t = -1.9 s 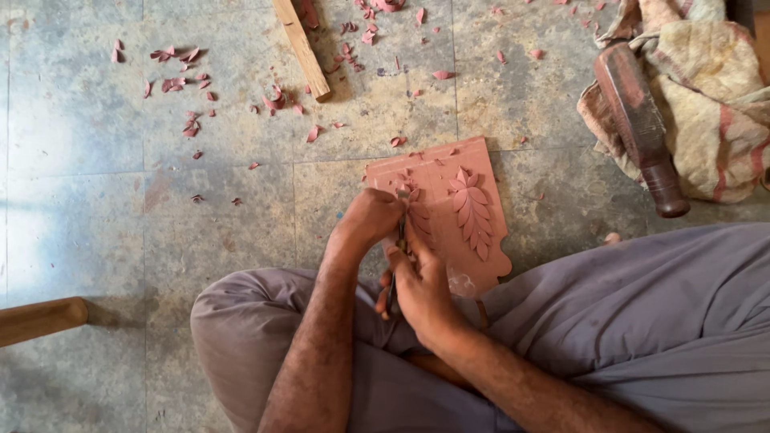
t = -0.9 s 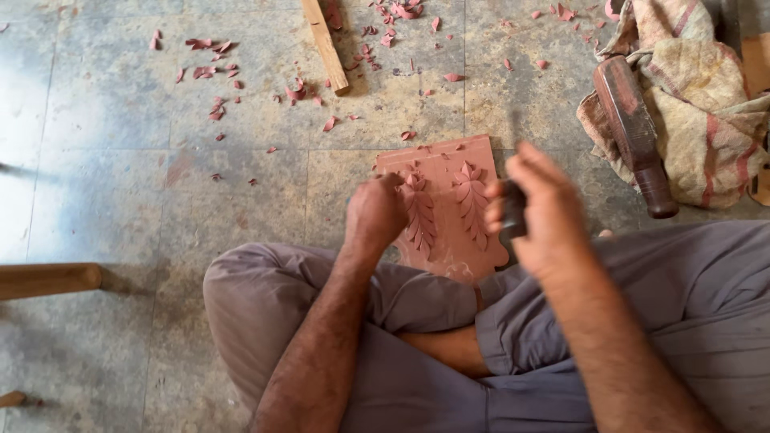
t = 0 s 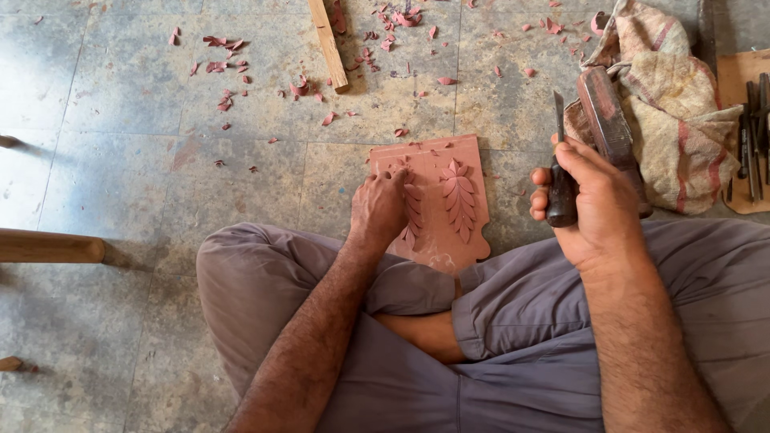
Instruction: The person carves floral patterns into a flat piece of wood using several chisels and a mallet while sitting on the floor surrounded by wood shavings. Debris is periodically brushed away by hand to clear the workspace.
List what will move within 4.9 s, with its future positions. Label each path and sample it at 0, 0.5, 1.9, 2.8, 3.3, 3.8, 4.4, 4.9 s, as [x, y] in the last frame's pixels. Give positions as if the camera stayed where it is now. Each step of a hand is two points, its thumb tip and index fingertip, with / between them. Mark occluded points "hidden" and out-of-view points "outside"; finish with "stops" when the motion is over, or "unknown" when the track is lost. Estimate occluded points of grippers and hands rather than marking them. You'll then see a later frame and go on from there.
chisel with dark handle and brass ferrule: [562, 148] [555, 151] [463, 113] [468, 125] [469, 127] [465, 126] [465, 131] [463, 133]
left hand: [399, 197]/[403, 173] [404, 195]/[407, 173] [439, 142]/[451, 142] [432, 151]/[439, 155] [433, 150]/[444, 149] [433, 154]/[446, 150] stops
right hand: [566, 147]/[552, 140] [557, 148]/[543, 142] [470, 79]/[481, 60] [466, 51]/[467, 86] unknown

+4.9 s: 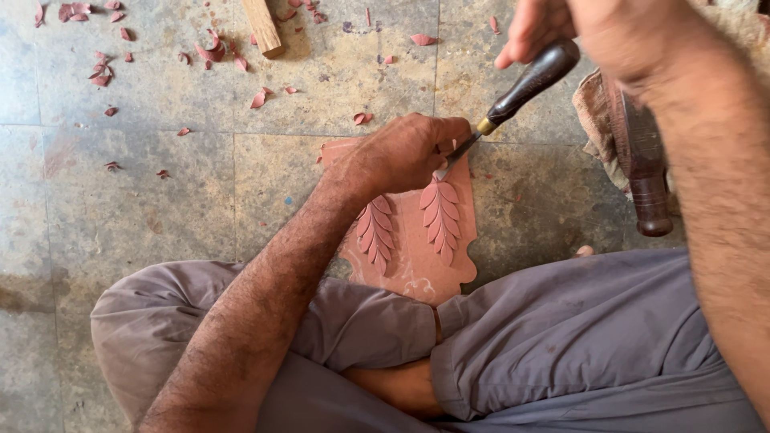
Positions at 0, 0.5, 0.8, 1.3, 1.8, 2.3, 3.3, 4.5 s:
chisel with dark handle and brass ferrule: [485, 126] [484, 126] [485, 130] [485, 127] [488, 133] [481, 132] hidden [579, 94]
left hand: [441, 156]/[460, 144] [440, 154]/[450, 151] [441, 158]/[459, 147] [439, 160]/[457, 148] [441, 160]/[453, 150] [441, 156]/[453, 146] [441, 166]/[465, 154] [333, 219]/[320, 191]
right hand: outside/[520, 39] outside/[524, 26] [506, 2]/[500, 75] outside/[519, 42] outside/[513, 50] outside/[533, 42] [462, 142]/[494, 136] [604, 85]/[603, 53]

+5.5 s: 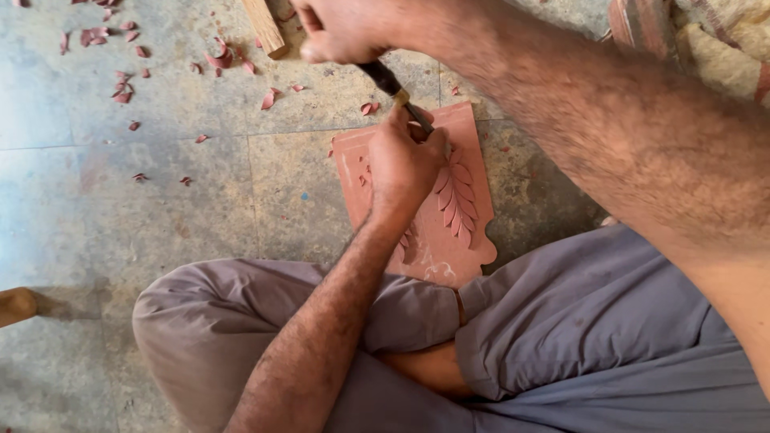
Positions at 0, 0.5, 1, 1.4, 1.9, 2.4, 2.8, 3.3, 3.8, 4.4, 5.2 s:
chisel with dark handle and brass ferrule: [401, 97] [395, 106] [404, 110] [400, 111] [407, 114] [419, 142] [423, 131] [427, 115] [425, 103] [410, 100] [421, 94]
left hand: [440, 132]/[426, 121] [431, 134]/[419, 126] [432, 132]/[418, 122] [435, 132]/[423, 128] [438, 134]/[427, 127] [438, 140]/[425, 132] [438, 143]/[430, 136] [453, 137]/[441, 129] [468, 130]/[462, 125] [451, 126]/[440, 120] [456, 127]/[448, 125]
right hand: [319, 51]/[327, 47] [250, 54]/[281, 63] [295, 87]/[332, 87] [232, 45]/[281, 67] [242, 47]/[295, 69] [314, 98]/[340, 109] [275, 74]/[317, 96] [279, 40]/[331, 69] [368, 85]/[384, 66] [368, 77]/outside [398, 71]/[356, 20]

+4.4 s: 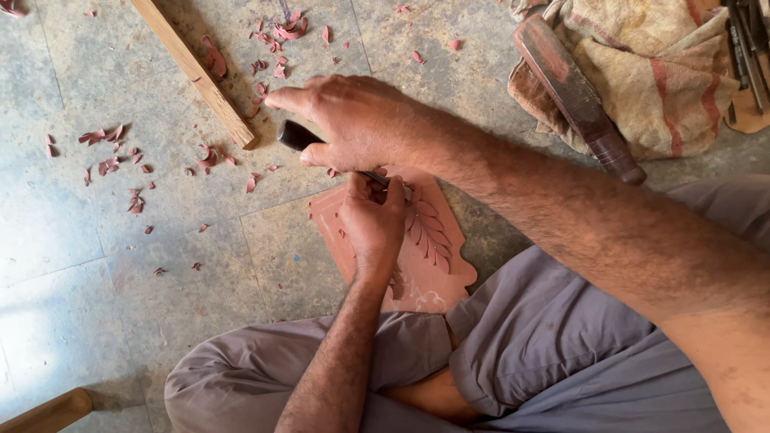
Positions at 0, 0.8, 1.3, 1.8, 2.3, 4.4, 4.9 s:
chisel with dark handle and brass ferrule: [351, 167] [361, 159] [538, 122] [532, 89] [520, 93] [328, 222] [331, 218]
left hand: [395, 177]/[386, 175] [401, 177]/[395, 176] [404, 204]/[403, 189] [416, 219]/[412, 198] [436, 221]/[425, 208] [327, 239]/[337, 235] [331, 239]/[343, 229]
right hand: [309, 160]/[275, 101] [335, 147]/[290, 120] [552, 60]/[598, 14] [601, 84]/[592, 89] [584, 88]/[577, 88] [258, 159]/[295, 184] [253, 155]/[287, 186]

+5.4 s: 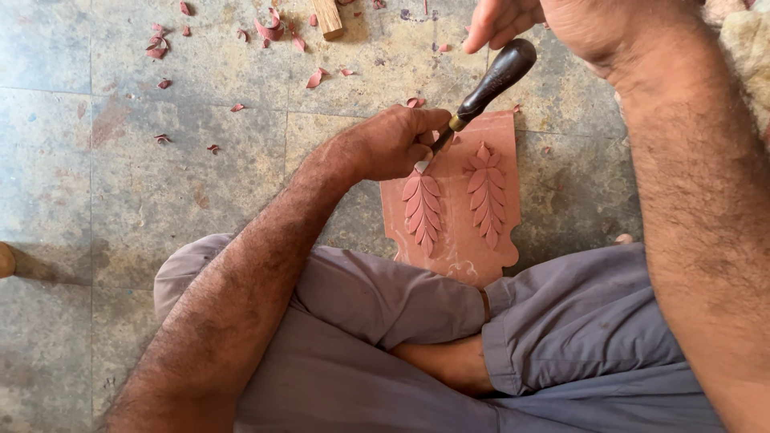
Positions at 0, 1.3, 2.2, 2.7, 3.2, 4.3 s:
chisel with dark handle and brass ferrule: [457, 123] [412, 96] [382, 105] [381, 112] [389, 138] [577, 131]
left hand: [424, 147]/[442, 141] [426, 135]/[424, 116] [405, 137]/[396, 124] [401, 138]/[395, 131] [401, 140]/[390, 132] [415, 176]/[422, 150]
right hand: outside/[483, 22] [398, 41]/[381, 20] [254, 22]/[300, 54] [260, 38]/[301, 62] [286, 59]/[311, 77] [637, 119]/[622, 122]

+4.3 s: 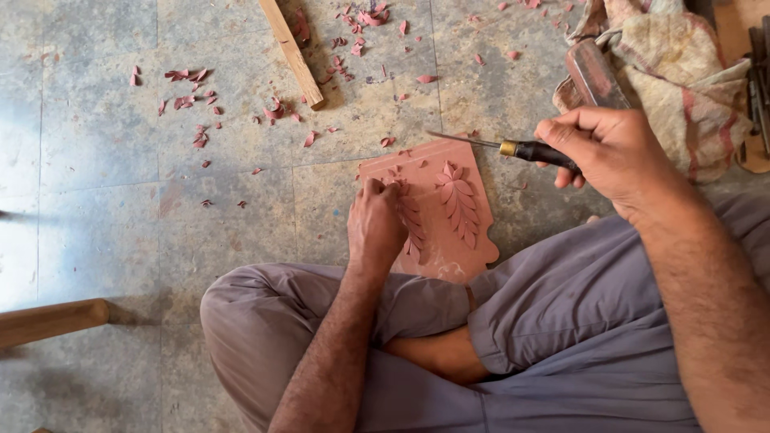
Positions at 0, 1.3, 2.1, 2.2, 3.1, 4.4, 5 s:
chisel with dark handle and brass ferrule: [508, 148] [574, 90] [534, 120] [513, 135] [464, 167] [491, 138] [550, 104]
left hand: [395, 209]/[397, 187] [463, 226]/[438, 200] [497, 274]/[499, 253] [462, 251]/[458, 224] [374, 173]/[394, 187] outside outside/[594, 424]
right hand: [547, 130]/[541, 135] [621, 83]/[600, 96] [562, 121]/[557, 125] [532, 145]/[528, 143] [483, 176]/[474, 179] [511, 145]/[507, 149] [573, 119]/[560, 121]

